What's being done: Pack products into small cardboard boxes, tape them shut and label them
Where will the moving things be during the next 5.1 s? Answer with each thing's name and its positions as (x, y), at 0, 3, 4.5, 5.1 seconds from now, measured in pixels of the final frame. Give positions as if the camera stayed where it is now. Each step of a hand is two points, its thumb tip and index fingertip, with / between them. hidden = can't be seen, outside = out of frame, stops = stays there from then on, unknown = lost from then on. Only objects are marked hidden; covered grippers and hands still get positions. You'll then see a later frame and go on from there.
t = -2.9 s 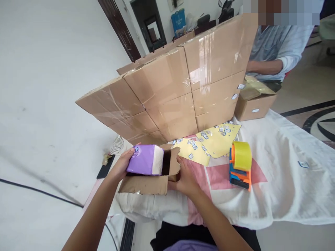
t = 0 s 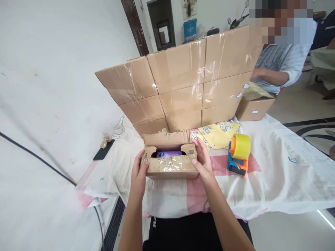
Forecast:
small cardboard box with torn ribbed top: (170, 159) (167, 166) (161, 160) (161, 160)
orange and blue tape dispenser with yellow roll: (239, 154) (237, 164) (243, 167) (257, 205)
left hand: (147, 160)/(144, 151) (166, 163)/(165, 160) (240, 179)/(239, 185) unknown
right hand: (193, 158)/(197, 138) (242, 155)/(236, 151) (263, 164)/(242, 166) (298, 195)/(274, 227)

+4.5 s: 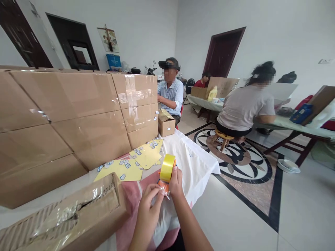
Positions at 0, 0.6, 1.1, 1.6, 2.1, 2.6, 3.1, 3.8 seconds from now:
orange and blue tape dispenser with yellow roll: (166, 174) (176, 204) (169, 162) stops
small blue and white label on clear tape: hidden hidden (107, 194) (106, 203) (109, 210) (118, 168) (67, 211) (81, 211)
right hand: (174, 166)/(166, 174) (189, 180)/(185, 215) (168, 149)/(169, 158) (86, 212)/(88, 200) (78, 207)/(84, 216) (73, 174)/(80, 181) (45, 212)/(40, 221) (70, 196)/(71, 204)

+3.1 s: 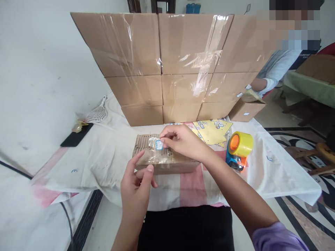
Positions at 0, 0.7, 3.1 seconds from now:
small cardboard box with torn ribbed top: (165, 155) (165, 155) (285, 139)
small blue and white label on clear tape: (159, 145) (162, 149) (285, 130)
left hand: (151, 163)/(143, 151) (164, 166)/(162, 155) (142, 169)/(143, 166)
right hand: (163, 141)/(161, 144) (166, 137)/(166, 143) (268, 147)/(309, 143)

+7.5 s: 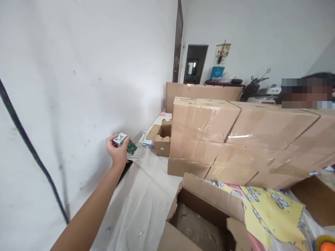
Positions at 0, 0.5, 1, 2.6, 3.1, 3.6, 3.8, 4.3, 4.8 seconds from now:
small cardboard box with glossy taped flap: (204, 222) (194, 242) (191, 240) hidden (198, 240) (201, 243) (202, 244) outside outside
small green and white carton: (125, 143) outside (205, 239) (201, 240) (202, 244) outside outside outside hidden
left hand: (127, 138)/(117, 135) (237, 234)/(230, 213) (190, 210)/(183, 210) (185, 236)/(191, 225) (188, 238)/(193, 233) (198, 243)/(201, 227) outside/(160, 223) outside outside

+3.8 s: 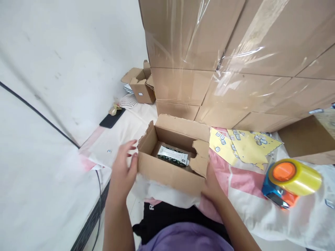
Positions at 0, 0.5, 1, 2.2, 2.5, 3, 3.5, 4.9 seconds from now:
orange and blue tape dispenser with yellow roll: (288, 183) (288, 183) (288, 183) (288, 183) (288, 183) (288, 183) (288, 183) (249, 194)
small cardboard box with glossy taped flap: (174, 155) (185, 166) (189, 169) (184, 167) (188, 168) (186, 168) (177, 164) (177, 164)
left hand: (132, 154)/(137, 138) (156, 172)/(159, 159) (182, 174)/(186, 158) (193, 184)/(192, 171) (183, 175)/(185, 166) (167, 159)/(170, 159) (230, 238)/(239, 240) (248, 218)/(230, 200)
right hand: (189, 176)/(201, 152) (221, 185)/(217, 157) (218, 178)/(210, 154) (289, 190)/(322, 190) (245, 182)/(246, 173) (227, 176)/(223, 159) (327, 202)/outside (265, 192)/(251, 200)

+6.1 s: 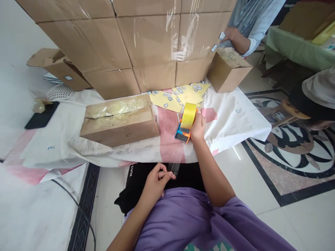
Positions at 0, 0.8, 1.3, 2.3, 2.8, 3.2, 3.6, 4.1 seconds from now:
orange and blue tape dispenser with yellow roll: (186, 123) (190, 150) (197, 133) (206, 111) stops
strip of clear tape: (175, 165) (173, 178) (116, 159) (115, 144) (111, 132) (100, 115) (106, 112) (109, 111)
left hand: (173, 169)/(165, 172) (163, 174)/(167, 172) (97, 163)/(100, 164) (112, 150)/(117, 154) (114, 145)/(121, 148) (95, 128)/(83, 122) (96, 125)/(79, 121) (97, 125)/(81, 121)
right hand: (198, 109)/(188, 118) (216, 132)/(198, 147) unknown

